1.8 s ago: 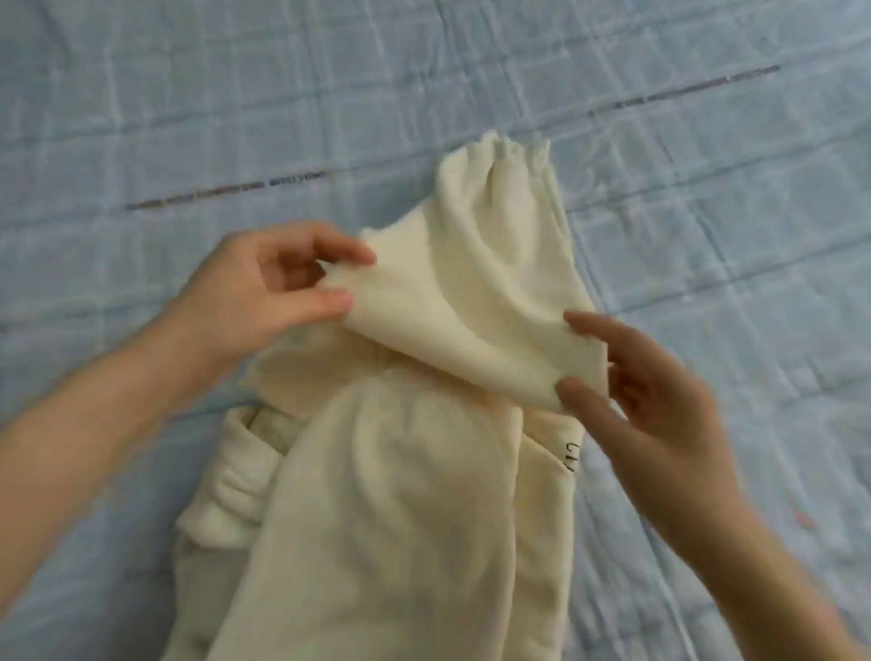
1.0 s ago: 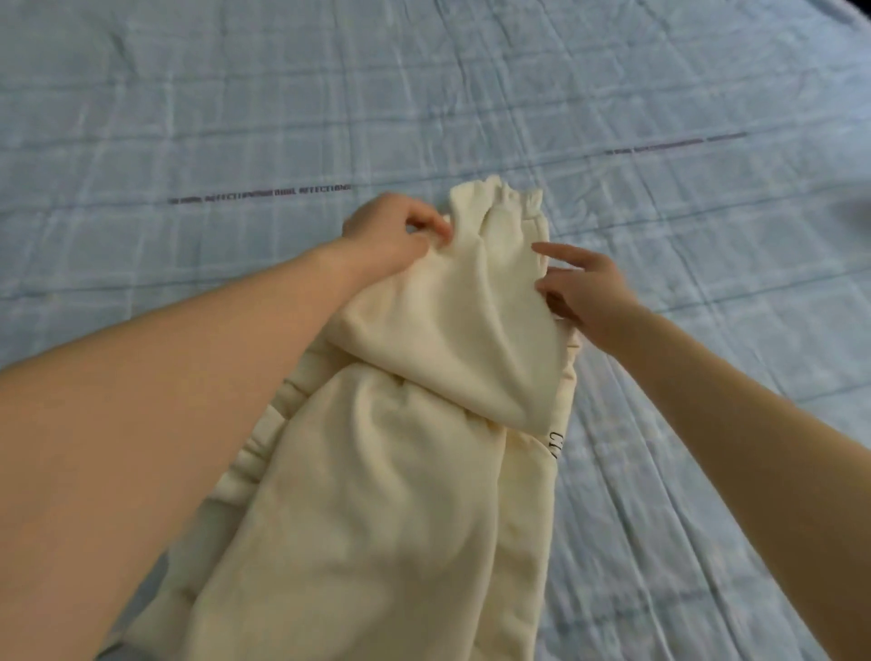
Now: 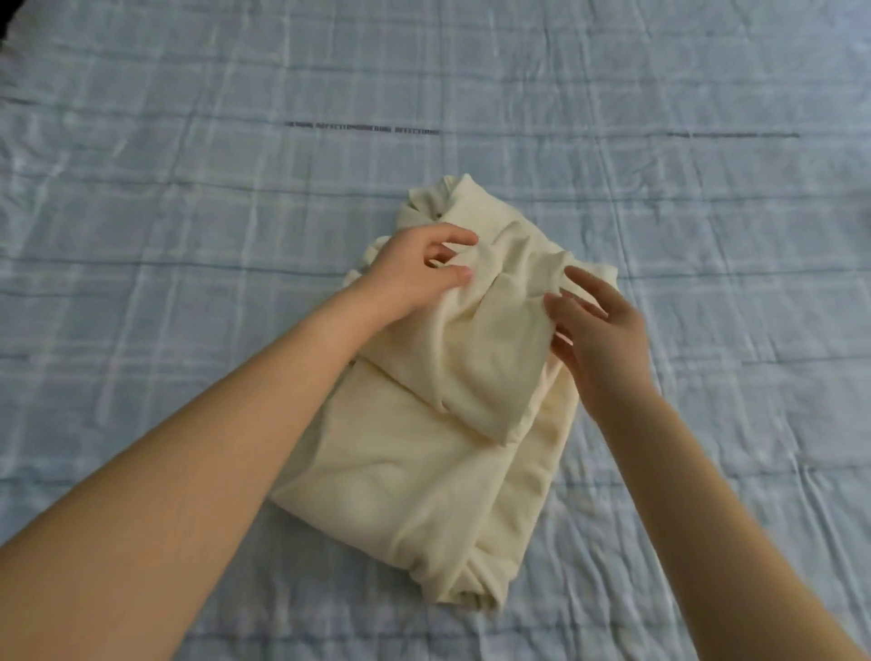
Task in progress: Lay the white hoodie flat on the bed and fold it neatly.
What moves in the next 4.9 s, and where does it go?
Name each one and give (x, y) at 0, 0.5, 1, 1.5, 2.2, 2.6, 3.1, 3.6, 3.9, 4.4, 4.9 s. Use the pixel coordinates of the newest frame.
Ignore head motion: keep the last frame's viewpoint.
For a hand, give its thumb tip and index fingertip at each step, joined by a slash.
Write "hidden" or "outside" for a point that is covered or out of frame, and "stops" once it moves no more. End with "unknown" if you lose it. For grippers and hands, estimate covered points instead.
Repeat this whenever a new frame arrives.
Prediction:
white hoodie with red lettering: (449, 395) (428, 395) (430, 402) (444, 401) (441, 385) (460, 358) (361, 444) (361, 448) (357, 463) (369, 464) (368, 463)
left hand: (470, 276)/(477, 240) (263, 451)/(317, 457) (396, 383)/(404, 344) (483, 313)/(486, 274) (489, 256)/(500, 204) (463, 232)/(470, 191) (296, 479)/(314, 414) (284, 551)/(311, 453) (405, 381)/(425, 324) (373, 464)/(390, 398) (346, 385)/(358, 333)
right hand: (546, 299)/(562, 273) (460, 542)/(422, 518) (485, 403)/(507, 358) (507, 332)/(530, 296) (551, 278)/(564, 263) (580, 272)/(586, 243) (411, 534)/(421, 460) (423, 583)/(416, 527) (394, 622)/(401, 561) (416, 483)/(468, 437) (419, 485)/(466, 439)

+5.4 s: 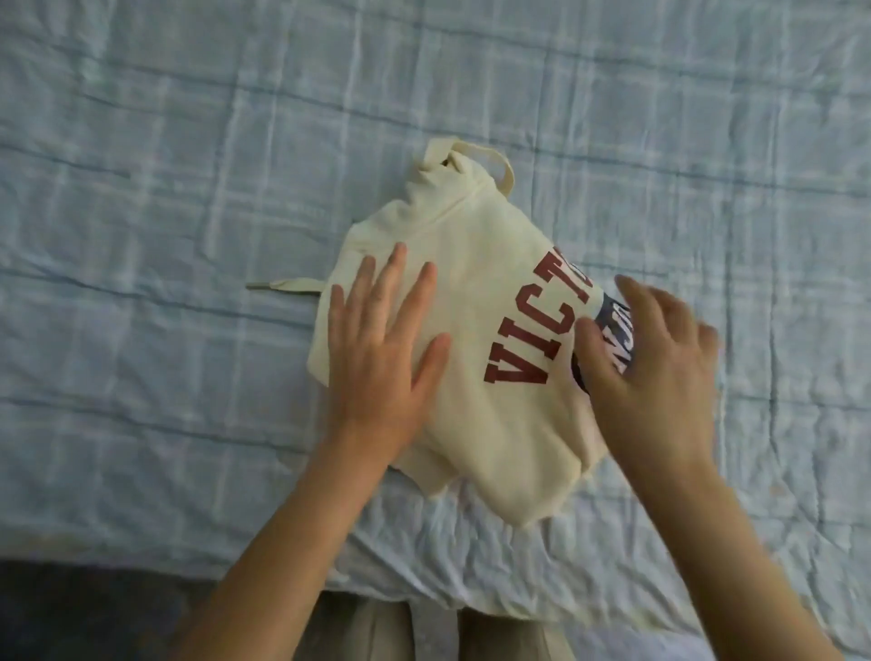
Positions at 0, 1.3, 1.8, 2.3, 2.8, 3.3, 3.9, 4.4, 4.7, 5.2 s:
white hoodie with red lettering: (476, 334) hidden hidden hidden hidden hidden outside outside outside outside

